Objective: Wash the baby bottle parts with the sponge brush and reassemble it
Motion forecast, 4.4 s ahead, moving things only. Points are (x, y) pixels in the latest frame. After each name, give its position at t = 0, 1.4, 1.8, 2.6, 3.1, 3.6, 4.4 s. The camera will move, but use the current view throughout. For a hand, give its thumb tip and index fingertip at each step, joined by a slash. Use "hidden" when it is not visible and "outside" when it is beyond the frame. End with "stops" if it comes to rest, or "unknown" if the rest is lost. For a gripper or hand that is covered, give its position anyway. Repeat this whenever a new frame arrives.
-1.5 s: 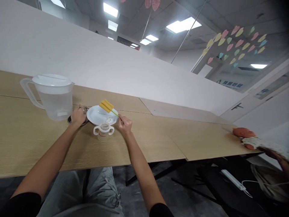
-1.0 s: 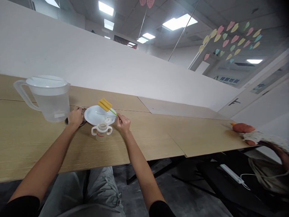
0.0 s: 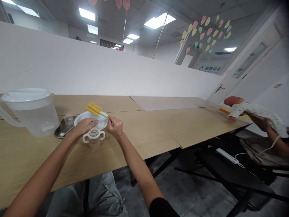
yellow sponge brush with green handle: (98, 112) (101, 110) (100, 113) (105, 110) stops
clear silicone nipple: hidden (93, 118) (93, 120) (91, 116) (90, 114) (90, 105) (91, 106)
left hand: (98, 122)/(98, 123) (91, 116)/(93, 116) (91, 119)/(93, 119) unknown

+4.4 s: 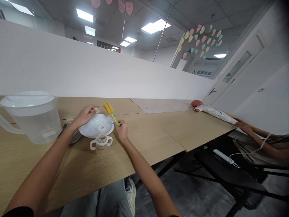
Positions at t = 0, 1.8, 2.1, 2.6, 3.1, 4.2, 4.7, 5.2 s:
yellow sponge brush with green handle: (111, 113) (106, 115) (107, 115) (105, 115) (111, 112) (112, 117) (112, 116) (110, 114)
white screw collar ring: (102, 128) (102, 128) (102, 128) (101, 128) (98, 109) (106, 108) (105, 109) (99, 108)
clear silicone nipple: (97, 110) (75, 127) hidden hidden hidden hidden hidden hidden
left hand: (98, 110)/(99, 108) (73, 131)/(75, 130) (85, 123)/(88, 122) (97, 130)/(101, 130) (96, 110)/(97, 111) (103, 109)/(106, 105) (103, 113)/(105, 105) (101, 111)/(100, 105)

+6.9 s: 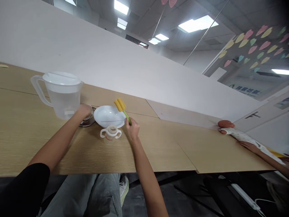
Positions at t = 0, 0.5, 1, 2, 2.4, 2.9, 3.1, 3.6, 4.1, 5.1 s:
yellow sponge brush with green handle: (122, 108) (122, 108) (122, 108) (136, 103) (135, 103) (137, 103) (119, 107) (119, 110) (120, 113) (118, 109)
clear baby bottle with white handles: (111, 134) (111, 134) (110, 133) (124, 109) (124, 110) (117, 101) (109, 96) (108, 99) (113, 106) (106, 99)
left hand: (86, 119)/(88, 117) (113, 122)/(112, 116) (111, 138)/(115, 130) (132, 115)/(128, 103) (132, 116)/(129, 105) (121, 106)/(120, 97) (112, 101)/(112, 93) (111, 102)/(114, 100) (117, 109)/(120, 108) (108, 104)/(113, 101)
right hand: (127, 119)/(127, 119) (127, 119)/(126, 120) (126, 118)/(126, 119) (130, 114)/(129, 117) (130, 114)/(128, 117) (134, 113)/(129, 114) (124, 118)/(121, 116) (123, 118)/(124, 116) (123, 120)/(122, 117) (129, 117)/(126, 122)

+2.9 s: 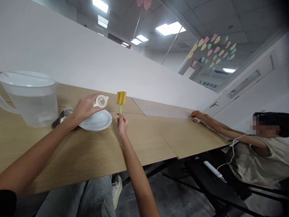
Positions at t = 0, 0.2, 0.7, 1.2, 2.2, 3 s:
yellow sponge brush with green handle: (121, 102) (103, 108) (104, 111) (105, 114) (103, 110) (116, 114)
clear baby bottle with white handles: (100, 102) (91, 98) (90, 100) (97, 107) (89, 101) (92, 105)
left hand: (105, 107)/(103, 98) (95, 102)/(94, 94) (94, 104)/(98, 101) (101, 111)/(105, 109) (91, 106)/(97, 102) (93, 107)/(96, 100)
right hand: (119, 113)/(115, 114) (109, 118)/(107, 117) (109, 119)/(110, 116) (109, 121)/(108, 118) (114, 118)/(112, 123) (123, 119)/(120, 123)

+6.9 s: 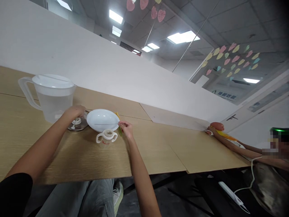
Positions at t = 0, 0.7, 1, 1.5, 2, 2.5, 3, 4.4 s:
thin wire straw brush: (107, 124) (129, 103) (136, 100) (123, 99) (123, 100) (124, 100) (120, 100) (118, 99)
right hand: (118, 123)/(119, 123) (147, 107)/(143, 100) (155, 106)/(155, 90) (137, 101)/(139, 89) (135, 104)/(136, 91) (138, 107)/(144, 94) (137, 107)/(140, 90) (122, 100)/(123, 87)

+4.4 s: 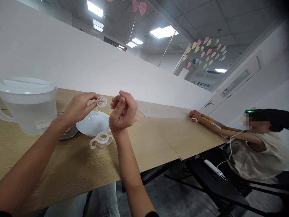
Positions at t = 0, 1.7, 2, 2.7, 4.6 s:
weighted straw with round disc: (101, 103) (98, 103) (99, 102) (102, 110) (101, 121)
thin wire straw brush: (108, 102) hidden (130, 104) (100, 122) hidden
left hand: (99, 101)/(102, 100) (96, 99)/(97, 100) (96, 99)/(97, 100) (98, 107)/(99, 108) (98, 120)/(98, 124)

